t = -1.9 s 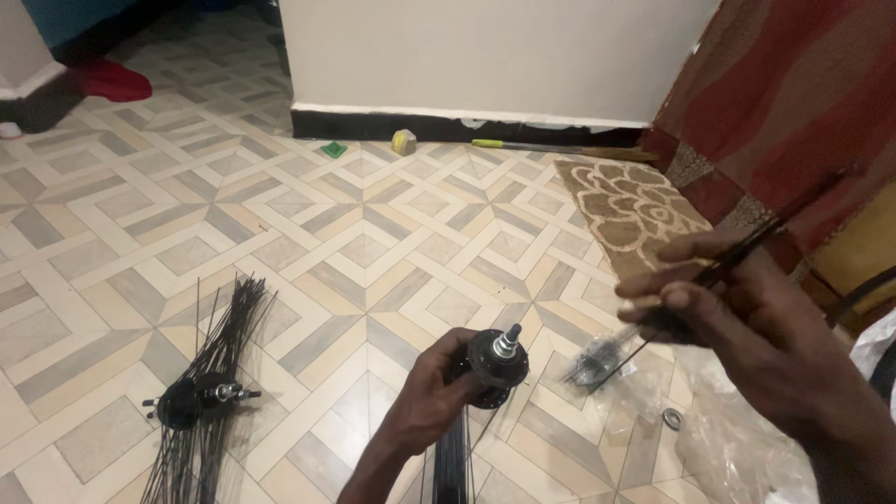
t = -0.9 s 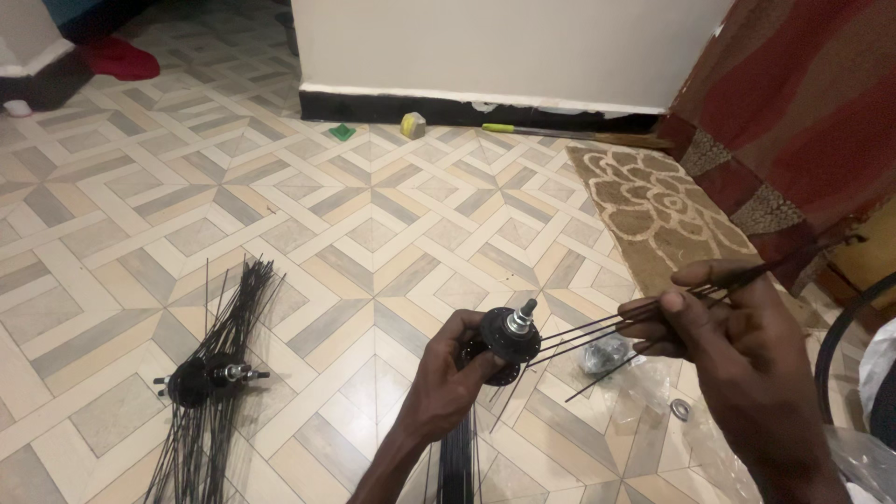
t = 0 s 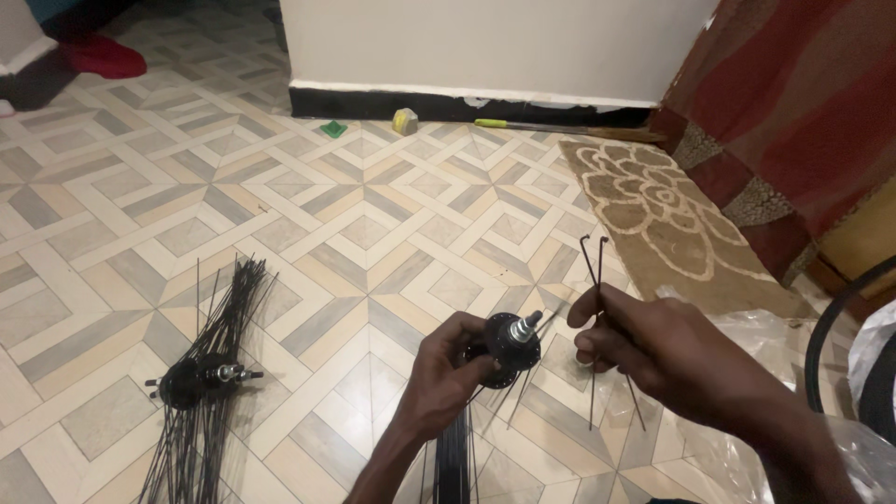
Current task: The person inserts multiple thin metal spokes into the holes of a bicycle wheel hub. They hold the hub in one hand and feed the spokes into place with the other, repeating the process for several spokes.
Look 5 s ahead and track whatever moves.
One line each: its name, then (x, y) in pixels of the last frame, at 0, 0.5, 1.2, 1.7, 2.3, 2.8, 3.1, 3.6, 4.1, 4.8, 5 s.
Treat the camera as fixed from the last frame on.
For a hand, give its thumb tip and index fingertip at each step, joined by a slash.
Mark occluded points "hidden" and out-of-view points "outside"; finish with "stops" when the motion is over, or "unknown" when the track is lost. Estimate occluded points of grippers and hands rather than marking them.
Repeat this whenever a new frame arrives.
black bicycle wheel hub: (508, 346) (495, 328) (496, 328) (492, 330) (489, 327) (492, 327) (481, 320) (464, 314) (468, 316) (480, 328) (483, 327)
small bunch of black spokes: (599, 325) (636, 307) (633, 304) (605, 293) (613, 303) (587, 295) (513, 335) hidden hidden hidden hidden
small bunch of black spokes: hidden hidden hidden hidden hidden hidden hidden (473, 438) (573, 441) (636, 315) (627, 319)
left hand: (494, 363)/(500, 337) (488, 347)/(486, 321) (489, 344)/(488, 322) (486, 345)/(484, 321) (480, 344)/(479, 318) (485, 343)/(482, 320) (474, 341)/(473, 311) (456, 333)/(455, 298) (459, 324)/(466, 299) (469, 336)/(479, 309) (472, 335)/(481, 308)
right hand: (590, 339)/(595, 334) (619, 302)/(622, 289) (594, 307)/(600, 293) (540, 349)/(551, 317) (548, 329)/(558, 317) (521, 371)/(539, 326) (497, 417)/(508, 408) (478, 433)/(486, 422) (542, 433)/(548, 426) (586, 332)/(591, 311) (579, 337)/(584, 317)

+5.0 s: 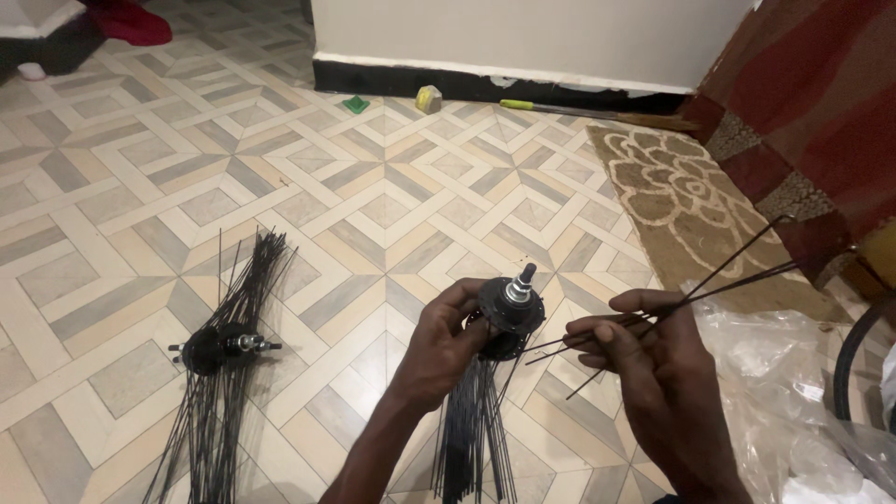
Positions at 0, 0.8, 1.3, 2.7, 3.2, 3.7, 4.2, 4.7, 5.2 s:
black bicycle wheel hub: (508, 311) (514, 318) (514, 320) (516, 332) (514, 340) (522, 352) (528, 359) (497, 315) (486, 322)
small bunch of black spokes: (665, 311) (665, 303) (597, 314) hidden hidden hidden hidden hidden hidden
left hand: (497, 319)/(508, 292) (500, 325)/(513, 299) (499, 324)/(513, 301) (503, 334)/(524, 312) (496, 340)/(519, 317) (500, 350)/(528, 326) (497, 359)/(530, 331) (469, 310)/(492, 295) (482, 350)/(494, 310)
right hand: (611, 326)/(618, 306) (612, 316)/(611, 303) (576, 347)/(581, 335) (548, 389)/(555, 312) (545, 381)/(468, 408) (503, 369)/(469, 359) (492, 376)/(469, 367) unknown

